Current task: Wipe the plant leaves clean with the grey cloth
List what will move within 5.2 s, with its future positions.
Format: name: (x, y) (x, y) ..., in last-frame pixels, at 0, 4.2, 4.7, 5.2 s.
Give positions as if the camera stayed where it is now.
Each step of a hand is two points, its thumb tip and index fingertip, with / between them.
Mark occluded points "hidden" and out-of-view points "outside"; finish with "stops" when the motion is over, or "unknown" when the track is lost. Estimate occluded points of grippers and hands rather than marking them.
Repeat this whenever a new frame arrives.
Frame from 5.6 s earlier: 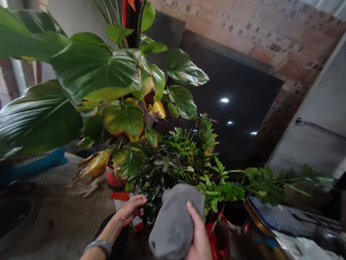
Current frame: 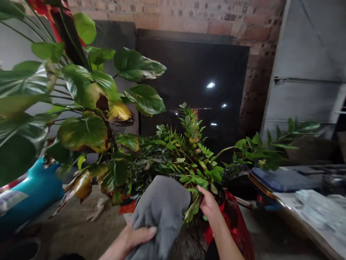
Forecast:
grey cloth: (159, 215) hidden (133, 234) (152, 206)
right hand: (196, 185)/(199, 184) (201, 190)/(205, 186) stops

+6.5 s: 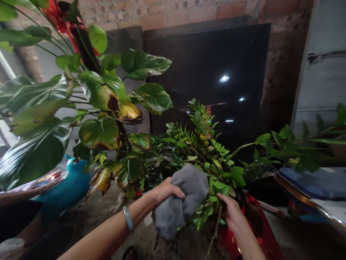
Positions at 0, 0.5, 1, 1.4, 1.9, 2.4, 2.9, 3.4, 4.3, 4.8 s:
grey cloth: (181, 198) (183, 230) (196, 221) (202, 177) (187, 172) (175, 180) (167, 181) (149, 183) (126, 232) (139, 231)
left hand: (183, 196)/(188, 187) (183, 230)/(189, 221) (198, 217)/(206, 208) (205, 183)/(209, 177) (188, 173)/(190, 171) (175, 178)/(178, 172) (166, 180)/(170, 173) (145, 184)/(151, 176) (125, 222)/(127, 218) (142, 219)/(140, 218)
right hand: (216, 194)/(218, 195) (218, 193)/(218, 193) (217, 194)/(218, 194) (218, 189)/(218, 188) (218, 190)/(220, 190) (218, 191)/(220, 191) (218, 192)/(220, 190) stops

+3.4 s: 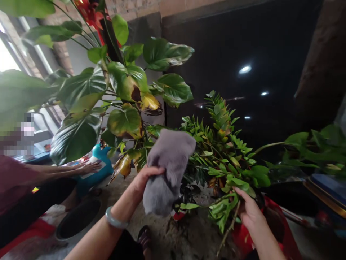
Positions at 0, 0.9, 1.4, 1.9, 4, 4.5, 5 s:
grey cloth: (168, 171) (145, 212) (156, 213) (164, 194) (205, 169) (189, 177) (180, 185)
left hand: (165, 172)/(169, 165) (144, 204)/(146, 201) (159, 203)/(157, 202) (165, 191)/(166, 190) (205, 167)/(207, 163) (189, 175)/(191, 164) (178, 186)/(180, 173)
right hand: (233, 188)/(236, 185) (229, 188)/(234, 184) (231, 189)/(234, 185) (231, 186)/(234, 184) (233, 188)/(234, 187) (233, 186)/(235, 186) (229, 188)/(230, 188)

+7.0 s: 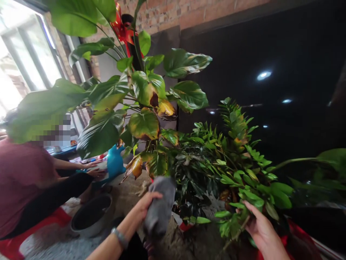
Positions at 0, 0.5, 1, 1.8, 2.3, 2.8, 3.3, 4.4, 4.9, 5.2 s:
grey cloth: (160, 206) (167, 185) (174, 173) (204, 216) (210, 212) (216, 216) (222, 166) (214, 198) (214, 203) (201, 216)
left hand: (162, 195)/(162, 193) (167, 183)/(168, 182) (178, 180)/(179, 179) (207, 211)/(215, 202) (215, 209)/(220, 206) (222, 215)/(228, 211) (225, 168)/(224, 162) (214, 196)/(218, 188) (209, 209)/(210, 198) (204, 216)/(206, 206)
right hand: (242, 202)/(246, 200) (241, 201)/(245, 200) (244, 202)/(246, 201) (252, 206)/(254, 208) (257, 206)/(256, 208) (249, 205)/(250, 206) (251, 202)/(251, 203) (253, 207)/(253, 205) stops

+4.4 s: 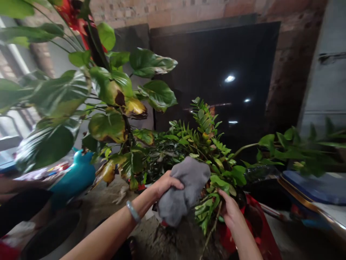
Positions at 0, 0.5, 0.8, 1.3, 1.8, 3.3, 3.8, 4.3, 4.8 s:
grey cloth: (183, 189) (181, 194) (172, 209) (165, 204) (142, 197) (132, 209) (133, 227) (164, 218) (168, 222)
left hand: (182, 188)/(187, 180) (177, 201)/(178, 191) (175, 208)/(177, 199) (164, 210)/(165, 203) (144, 196)/(145, 191) (136, 202)/(135, 201) (134, 220)/(130, 220) (161, 214)/(167, 201) (170, 219)/(174, 212)

